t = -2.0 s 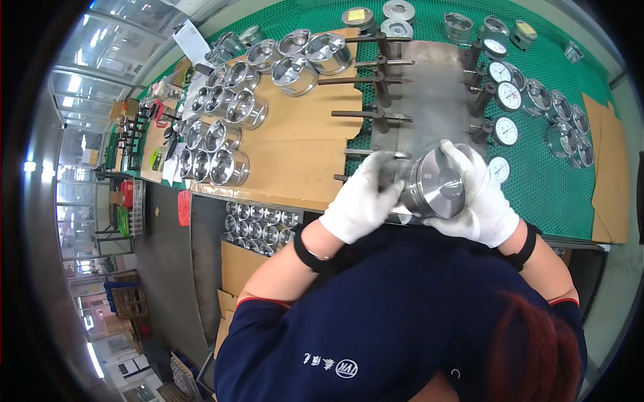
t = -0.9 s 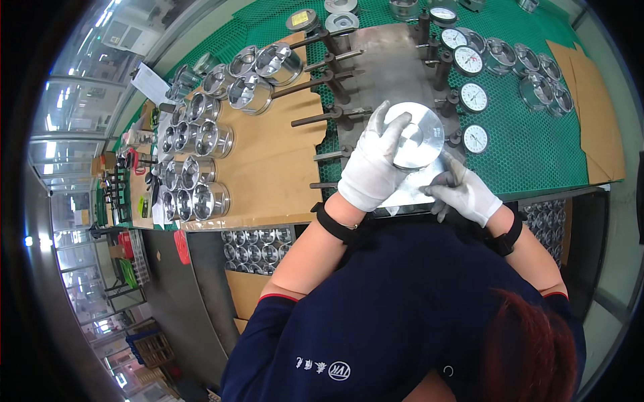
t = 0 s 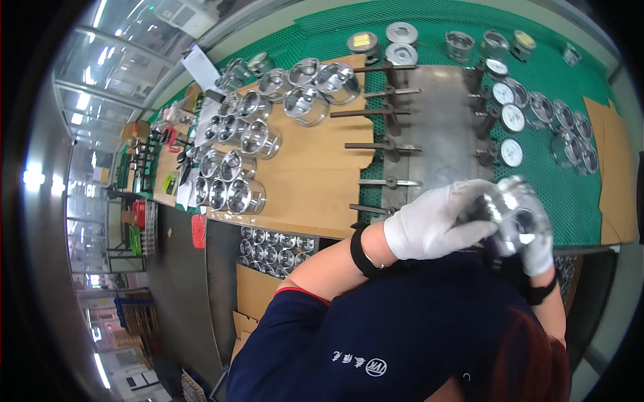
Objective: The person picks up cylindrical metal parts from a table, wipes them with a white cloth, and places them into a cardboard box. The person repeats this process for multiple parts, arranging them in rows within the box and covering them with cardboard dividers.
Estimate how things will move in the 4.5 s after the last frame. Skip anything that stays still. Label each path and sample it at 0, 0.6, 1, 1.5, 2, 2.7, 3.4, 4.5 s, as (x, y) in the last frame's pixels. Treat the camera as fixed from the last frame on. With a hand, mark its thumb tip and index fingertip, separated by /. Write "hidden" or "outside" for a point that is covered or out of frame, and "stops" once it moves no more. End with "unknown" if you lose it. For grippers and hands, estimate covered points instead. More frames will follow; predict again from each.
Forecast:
shiny metal piston: (508, 214) (553, 164) (545, 144) stops
shiny metal piston: (306, 105) (306, 105) (315, 108) (320, 148) (308, 209) (452, 199) (453, 181) (578, 192)
shiny metal piston: (337, 82) (332, 89) (332, 89) (307, 113) (312, 156) stops
shiny metal piston: (305, 72) (305, 72) (305, 71) (277, 139) (277, 180) stops
left hand: (479, 227)/(494, 189) (331, 93)/(298, 78) (332, 91)/(299, 82) (311, 136)/(304, 121) (298, 208)/(300, 176) (422, 222)/(432, 175) (445, 206)/(444, 156) (343, 153)/(324, 132)
right hand: (532, 219)/(518, 187) (557, 171)/(553, 182) (552, 148)/(545, 151) (581, 190)/(577, 185) (547, 158)/(542, 138) (454, 223)/(456, 167) (459, 230)/(471, 195) (579, 203)/(571, 193)

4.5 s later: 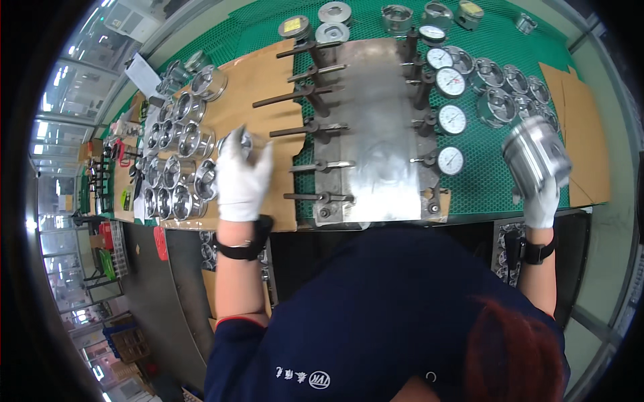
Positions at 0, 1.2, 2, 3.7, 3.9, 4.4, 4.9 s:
shiny metal piston: (535, 154) (466, 94) stops
shiny metal piston: (245, 149) (361, 190) (385, 163) (551, 155) (547, 157) (552, 154) (551, 154)
shiny metal piston: (208, 180) (208, 180) (208, 180) (216, 182) (213, 183) (231, 196) (361, 191)
left hand: (266, 145)/(245, 127) (309, 180)/(337, 170) (385, 192)/(378, 143) (226, 172)/(200, 158) (217, 186)/(202, 175) (228, 180)/(221, 187) (345, 206)/(355, 182)
right hand: (538, 166)/(528, 155) (389, 241)/(389, 144) (401, 212)/(410, 174) (553, 157)/(547, 154) (550, 156)/(545, 157) (558, 156)/(557, 150) (380, 227)/(393, 141)

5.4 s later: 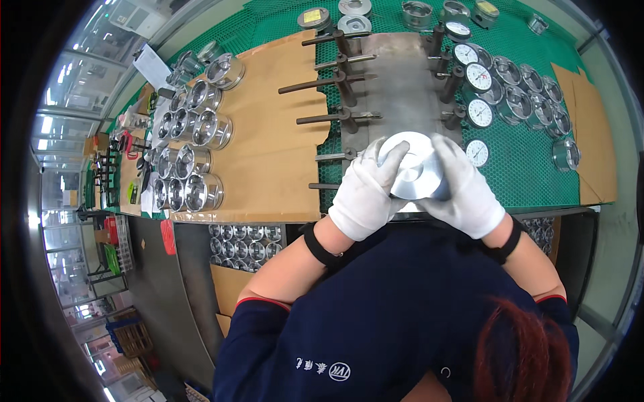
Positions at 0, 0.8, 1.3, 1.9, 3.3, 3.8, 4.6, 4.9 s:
shiny metal piston: (413, 166) (417, 145) (443, 181) (566, 191) (570, 188) stops
shiny metal piston: (203, 192) (203, 192) (203, 192) (204, 191) (407, 168) (418, 155) (422, 144) (442, 175)
left hand: (404, 192)/(405, 143) (413, 173)/(410, 120) (425, 179)/(423, 156) (214, 176)/(193, 169) (380, 194)/(375, 147) (412, 183)/(412, 130) (415, 169)/(415, 118) (427, 183)/(426, 149)
right hand: (426, 196)/(436, 137) (431, 197)/(439, 163) (458, 193)/(460, 144) (572, 190)/(569, 187) (408, 196)/(413, 130) (432, 206)/(440, 166) (431, 198)/(442, 160) (454, 195)/(452, 156)

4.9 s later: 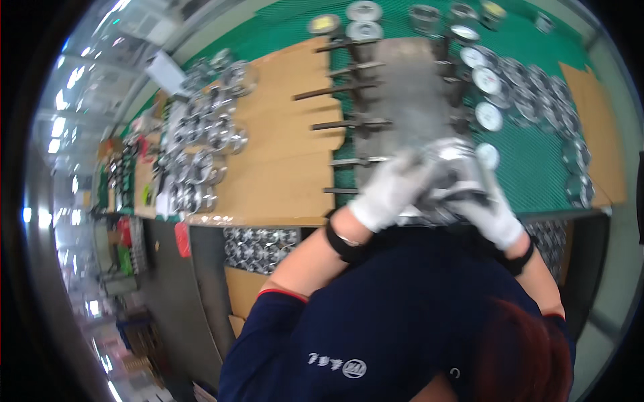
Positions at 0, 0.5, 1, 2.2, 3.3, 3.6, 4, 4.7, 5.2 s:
shiny metal piston: (451, 179) (567, 163) (556, 155) (559, 150) stops
shiny metal piston: (238, 78) (238, 78) (238, 78) (238, 78) (238, 78) (238, 78) (252, 76) (196, 154) (417, 184)
shiny metal piston: (227, 136) (227, 128) (236, 135) (238, 120) (271, 129) stops
shiny metal piston: (208, 168) (208, 168) hidden (225, 144) (278, 170) stops
shiny metal piston: (200, 127) (200, 127) (200, 127) (195, 122) (232, 178) (241, 178) stops
shiny metal piston: (220, 101) (220, 101) (220, 101) (218, 100) (232, 140) stops
left hand: (438, 187)/(437, 153) (240, 128)/(218, 126) (229, 134)/(196, 142) (233, 123)/(224, 124) (275, 164)/(261, 145) (236, 101)/(226, 89) (258, 86)/(251, 82) (176, 139)/(188, 137) (404, 209)/(406, 198)
right hand: (465, 199)/(464, 160) (571, 168)/(566, 164) (566, 160)/(559, 161) (572, 229)/(568, 224) (568, 195)/(565, 189) (563, 199)/(558, 195) (567, 248)/(565, 238) (552, 152)/(547, 136) (424, 224)/(435, 138)

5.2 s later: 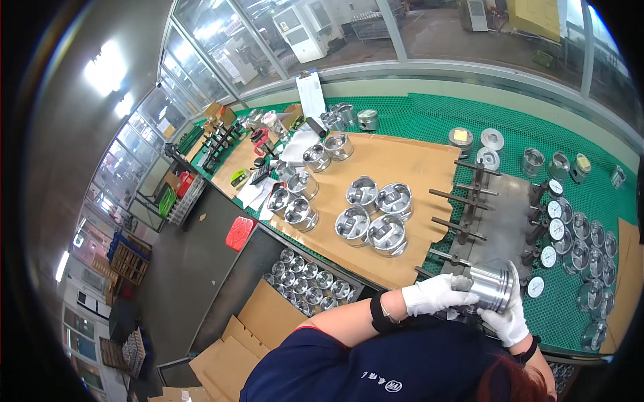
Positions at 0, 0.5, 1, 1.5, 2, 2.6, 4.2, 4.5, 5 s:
shiny metal piston: (487, 286) (491, 278) (497, 275) (499, 268) (498, 268) (495, 290) (573, 283) stops
shiny metal piston: (387, 234) (387, 234) (387, 234) (387, 234) (387, 234) (387, 234) (483, 285) (492, 280) (499, 271)
left hand: (473, 299)/(473, 296) (480, 296)/(496, 254) (488, 295)/(502, 258) (492, 288)/(505, 250) (490, 288)/(506, 248) (492, 288)/(500, 268) (465, 288)/(468, 282) (478, 296)/(498, 261) (487, 288)/(504, 249)
right hand: (480, 315)/(511, 259) (481, 294)/(508, 248) (490, 316)/(503, 295) (488, 311)/(506, 287) (488, 312)/(506, 287) (498, 315)/(518, 281) (478, 312)/(515, 256) (484, 297)/(506, 253) (492, 311)/(508, 289)

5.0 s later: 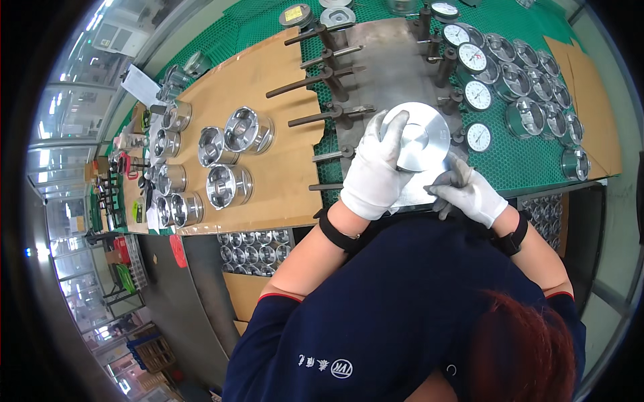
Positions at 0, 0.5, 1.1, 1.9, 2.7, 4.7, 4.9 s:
shiny metal piston: (417, 138) (416, 135) (535, 165) (495, 108) stops
shiny metal piston: (228, 186) (228, 186) (228, 186) (247, 200) (412, 162) (557, 162) (556, 161)
left hand: (412, 167)/(404, 112) (413, 165)/(405, 110) (394, 165)/(376, 121) (253, 181)/(245, 191) (397, 196)/(384, 144) (295, 116)/(271, 95) (262, 131)/(247, 120)
right hand: (436, 191)/(442, 151) (434, 190)/(441, 149) (550, 178)/(536, 151) (508, 122)/(504, 117) (413, 187)/(417, 120) (565, 167)/(556, 156) (561, 162)/(555, 162)

